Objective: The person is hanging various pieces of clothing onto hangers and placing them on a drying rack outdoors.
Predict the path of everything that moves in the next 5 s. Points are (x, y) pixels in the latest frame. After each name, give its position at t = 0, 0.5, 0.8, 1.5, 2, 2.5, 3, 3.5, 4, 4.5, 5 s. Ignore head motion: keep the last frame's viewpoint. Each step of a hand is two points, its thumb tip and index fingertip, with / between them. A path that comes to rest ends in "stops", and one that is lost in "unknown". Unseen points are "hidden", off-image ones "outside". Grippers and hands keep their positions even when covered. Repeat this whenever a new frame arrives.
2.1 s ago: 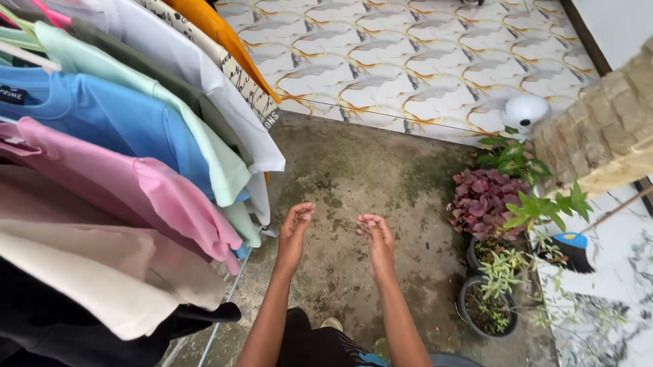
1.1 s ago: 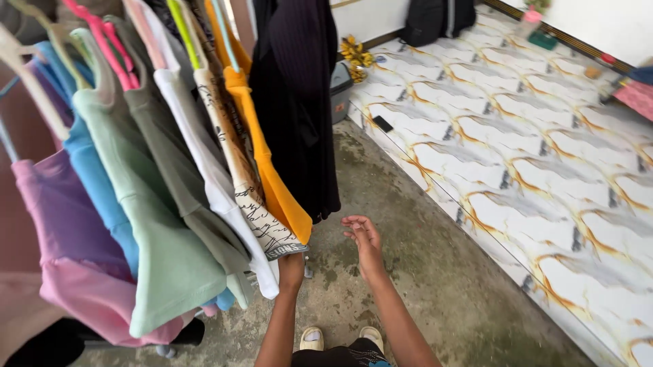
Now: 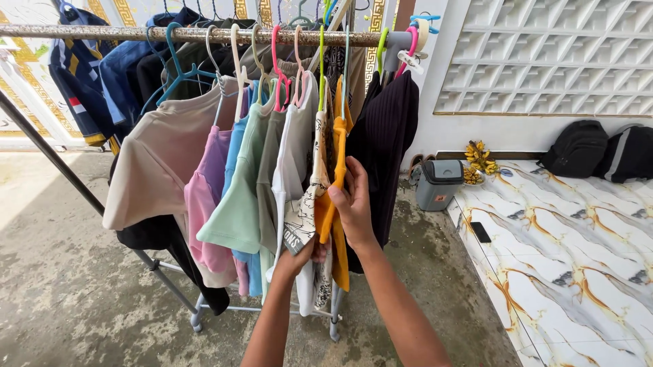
orange T-shirt on a pale blue hanger: (338, 178) (332, 170) (333, 180) (334, 187) (342, 199) (344, 288) (318, 360) outside outside outside outside
left hand: (317, 233)/(323, 233) (335, 210)/(341, 212) (336, 189)/(335, 201) (354, 143)/(356, 125) (351, 164)/(334, 131) (352, 260)/(352, 242) (306, 320)/(311, 318) outside outside outside outside
right hand: (334, 187)/(346, 158) (337, 175)/(341, 151) (343, 171)/(344, 143) (348, 162)/(349, 135) (354, 201)/(358, 170) (360, 286)/(357, 265) (321, 356)/(311, 326) outside outside outside outside

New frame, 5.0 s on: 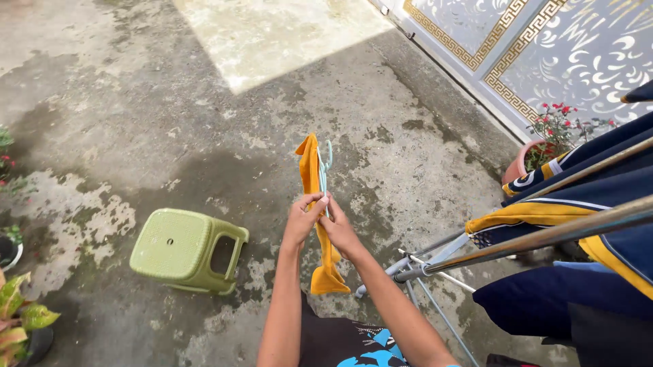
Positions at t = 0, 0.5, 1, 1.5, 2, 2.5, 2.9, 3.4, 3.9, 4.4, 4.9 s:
orange T-shirt on a pale blue hanger: (318, 209) (368, 115) (496, 59) (582, 74) outside outside outside (620, 138) outside outside outside
left hand: (324, 200)/(325, 194) (378, 113)/(375, 106) (485, 62)/(490, 59) (583, 71)/(593, 73) outside outside outside (604, 149)/(584, 159) outside/(647, 113) outside outside
right hand: (319, 213)/(325, 190) (365, 126)/(381, 112) (471, 70)/(491, 63) (580, 74)/(593, 79) outside outside outside (596, 149)/(580, 161) outside outside outside

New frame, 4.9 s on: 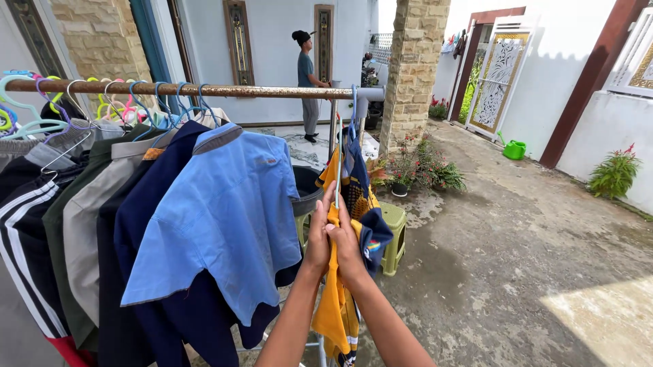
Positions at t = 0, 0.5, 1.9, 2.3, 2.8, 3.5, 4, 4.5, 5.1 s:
orange T-shirt on a pale blue hanger: (333, 260) (326, 220) (320, 259) (320, 259) (320, 259) hidden hidden hidden hidden
left hand: (316, 203)/(333, 184) (324, 155)/(327, 137) (338, 356)/(347, 344) outside/(344, 362) outside outside outside outside outside
right hand: (330, 227)/(336, 193) (332, 166)/(325, 142) (383, 358)/(376, 348) outside/(373, 366) outside outside outside outside outside

